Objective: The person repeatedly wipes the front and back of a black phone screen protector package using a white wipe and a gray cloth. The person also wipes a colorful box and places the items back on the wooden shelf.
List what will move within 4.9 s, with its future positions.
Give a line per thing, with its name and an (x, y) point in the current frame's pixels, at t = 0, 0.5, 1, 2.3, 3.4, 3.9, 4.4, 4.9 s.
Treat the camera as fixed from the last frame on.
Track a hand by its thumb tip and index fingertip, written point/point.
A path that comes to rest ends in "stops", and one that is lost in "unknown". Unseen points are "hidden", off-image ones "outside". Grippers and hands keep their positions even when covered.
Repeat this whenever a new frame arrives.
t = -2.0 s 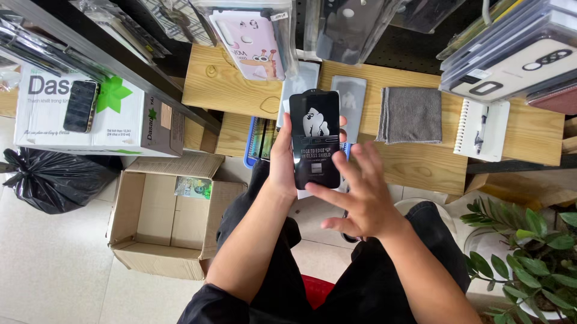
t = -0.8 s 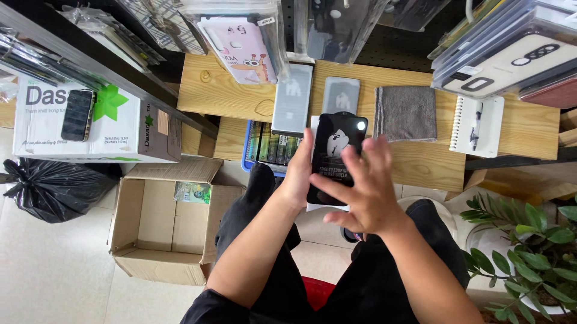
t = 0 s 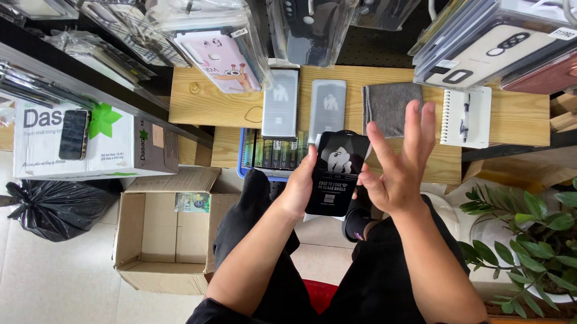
black glass screen protector: (337, 174) (340, 175) (334, 171) (305, 152) (306, 157) (298, 152) (318, 156) (348, 184)
translucent white sleeve: (311, 214) (311, 215) (312, 216) (314, 199) (322, 198) (313, 191) (306, 164) (341, 164)
left hand: (320, 147)/(358, 156) (325, 150)/(355, 148) (319, 145)/(355, 151) (281, 129)/(326, 125) (276, 133)/(292, 117) (267, 128)/(285, 111) (302, 137)/(308, 111) (339, 171)/(356, 135)
right hand: (360, 179)/(365, 124) (341, 182)/(342, 133) (356, 173)/(365, 124) (334, 230)/(327, 181) (303, 232)/(297, 199) (334, 215)/(330, 182) (326, 235)/(312, 200) (364, 214)/(344, 171)

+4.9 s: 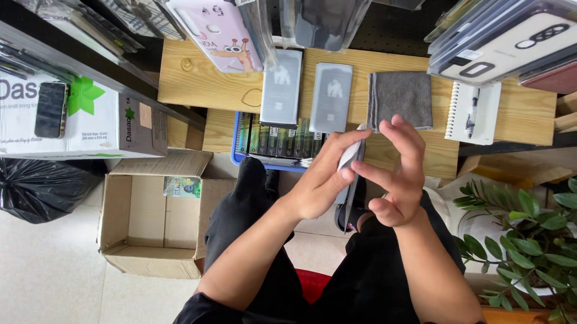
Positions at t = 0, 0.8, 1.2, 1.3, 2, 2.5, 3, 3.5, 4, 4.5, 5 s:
black glass screen protector: (355, 180) (364, 159) (377, 163) (387, 154) (392, 158) (385, 154) (381, 153) (378, 152) (380, 157) (377, 160) (375, 159)
translucent white sleeve: (349, 157) (349, 155) (331, 136) (310, 130) (290, 136) (300, 139) (304, 142) (305, 143) stops
left hand: (348, 165)/(367, 127) (374, 190)/(355, 117) (337, 150)/(329, 107) (311, 132)/(304, 91) (283, 117)/(272, 85) (293, 119)/(286, 88) (298, 122)/(294, 91) (301, 124)/(297, 93) stops
right hand: (372, 213)/(351, 165) (364, 178)/(360, 123) (410, 150)/(369, 114) (431, 136)/(384, 107) (446, 133)/(393, 102) (436, 132)/(384, 103) (430, 126)/(378, 103) (428, 124)/(374, 102) (430, 136)/(380, 107) (420, 142)/(375, 112) (415, 149)/(371, 116)

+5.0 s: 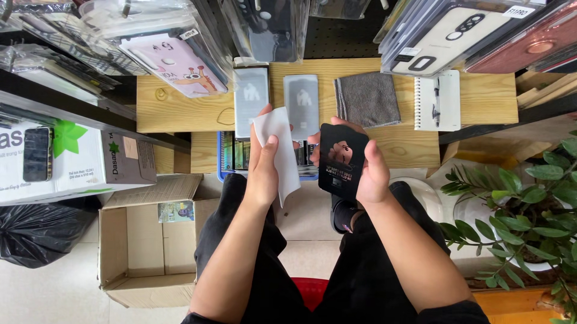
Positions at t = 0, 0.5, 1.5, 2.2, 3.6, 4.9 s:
translucent white sleeve: (280, 155) (281, 156) (284, 157) (283, 155) (285, 157) (324, 209)
left hand: (271, 137)/(267, 110) (272, 137)/(269, 110) (273, 137)/(269, 111) (274, 138)/(270, 111) (277, 139)/(273, 111) (320, 161)/(350, 167)
right hand: (376, 145)/(333, 120) (375, 132)/(329, 115) (375, 133)/(330, 116) (374, 121)/(330, 108) (373, 124)/(328, 110) (392, 125)/(346, 106)

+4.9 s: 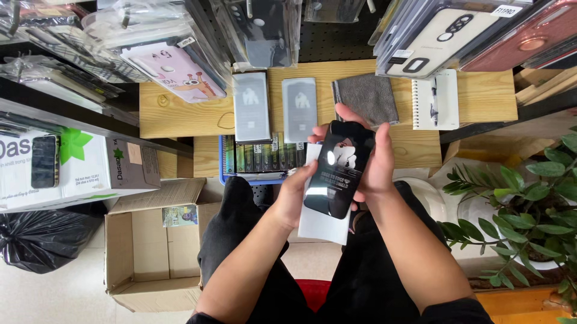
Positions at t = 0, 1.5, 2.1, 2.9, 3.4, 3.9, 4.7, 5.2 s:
black glass screen protector: (339, 168) (373, 155) (383, 147) (331, 159) (309, 181) (314, 141) hidden hidden
translucent white sleeve: (323, 209) (313, 162) (337, 187) (328, 192) (262, 199) (262, 169) (283, 122) (283, 121)
left hand: (318, 161)/(348, 167) (303, 151)/(297, 154) (330, 187)/(327, 176) (331, 167)/(328, 162) (316, 153)/(313, 152) (302, 145)/(302, 134) (262, 118)/(233, 100) (270, 122)/(235, 100)
right hand: (388, 124)/(343, 107) (421, 114)/(361, 104) (442, 105)/(384, 91) (363, 114)/(326, 128) (322, 146)/(313, 148) (322, 133)/(323, 129) (311, 134)/(324, 127) (319, 131)/(321, 132)

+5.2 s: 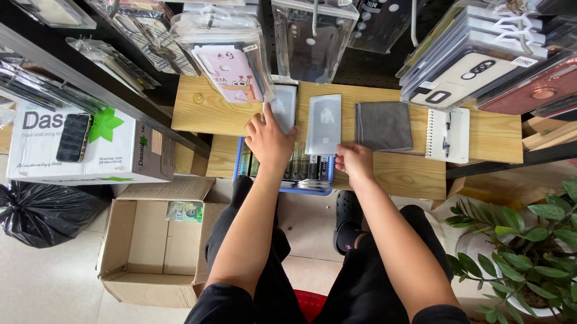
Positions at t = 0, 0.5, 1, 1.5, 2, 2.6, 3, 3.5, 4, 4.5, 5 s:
translucent white sleeve: (324, 124) (336, 113) stops
black glass screen protector: hidden (338, 118) (319, 146) (322, 112) (322, 120) (373, 162) (414, 157) (381, 167) (347, 184) (337, 175) (335, 176)
translucent white sleeve: (282, 107) (338, 117) (319, 145) (319, 153) (316, 164) (356, 200) (362, 213) (352, 215) (337, 222) (330, 211) (328, 210)
left hand: (295, 131)/(267, 107) (318, 129)/(305, 118) (329, 121)/(334, 118) (321, 126)/(343, 132) (307, 131)/(338, 145) (347, 170)/(377, 192) (364, 200)/(391, 208) (353, 162)/(395, 198) (334, 144)/(374, 175) (318, 139)/(367, 162) (319, 139)/(361, 153)
right hand: (337, 147)/(338, 148) (347, 147)/(353, 139) (322, 182)/(318, 172) (317, 178)/(318, 170) (339, 172)/(333, 167) (404, 179)/(363, 136) (461, 136)/(437, 109) (427, 138)/(402, 116) (386, 148)/(364, 136) (366, 135)/(363, 133) (352, 150)/(343, 144)

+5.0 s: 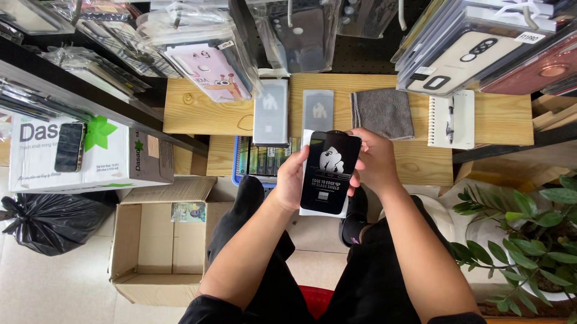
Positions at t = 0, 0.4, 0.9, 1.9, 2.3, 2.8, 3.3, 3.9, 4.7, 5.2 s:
black glass screen protector: (330, 173) (329, 171) (327, 170) (328, 169) (327, 163) (325, 159) (294, 141) (327, 162) (294, 141) (300, 146)
translucent white sleeve: (320, 213) (319, 212) (319, 212) (319, 211) (321, 208) (318, 204) (296, 189) (315, 206) (292, 193) (300, 194)
left hand: (310, 136)/(355, 148) (313, 138)/(354, 144) (311, 134)/(350, 142) (311, 134)/(351, 142) (309, 132)/(349, 139) (308, 130)/(338, 133) (272, 112)/(304, 117) (311, 132)/(338, 136) (264, 113)/(310, 110) (270, 113)/(320, 114)
right hand: (347, 144)/(337, 138) (352, 140)/(351, 156) (353, 140)/(353, 158) (346, 147)/(345, 151) (369, 129)/(360, 125) (338, 159)/(338, 116) (302, 203)/(285, 168) (339, 158)/(347, 114) (294, 222)/(278, 184) (310, 213)/(289, 177)

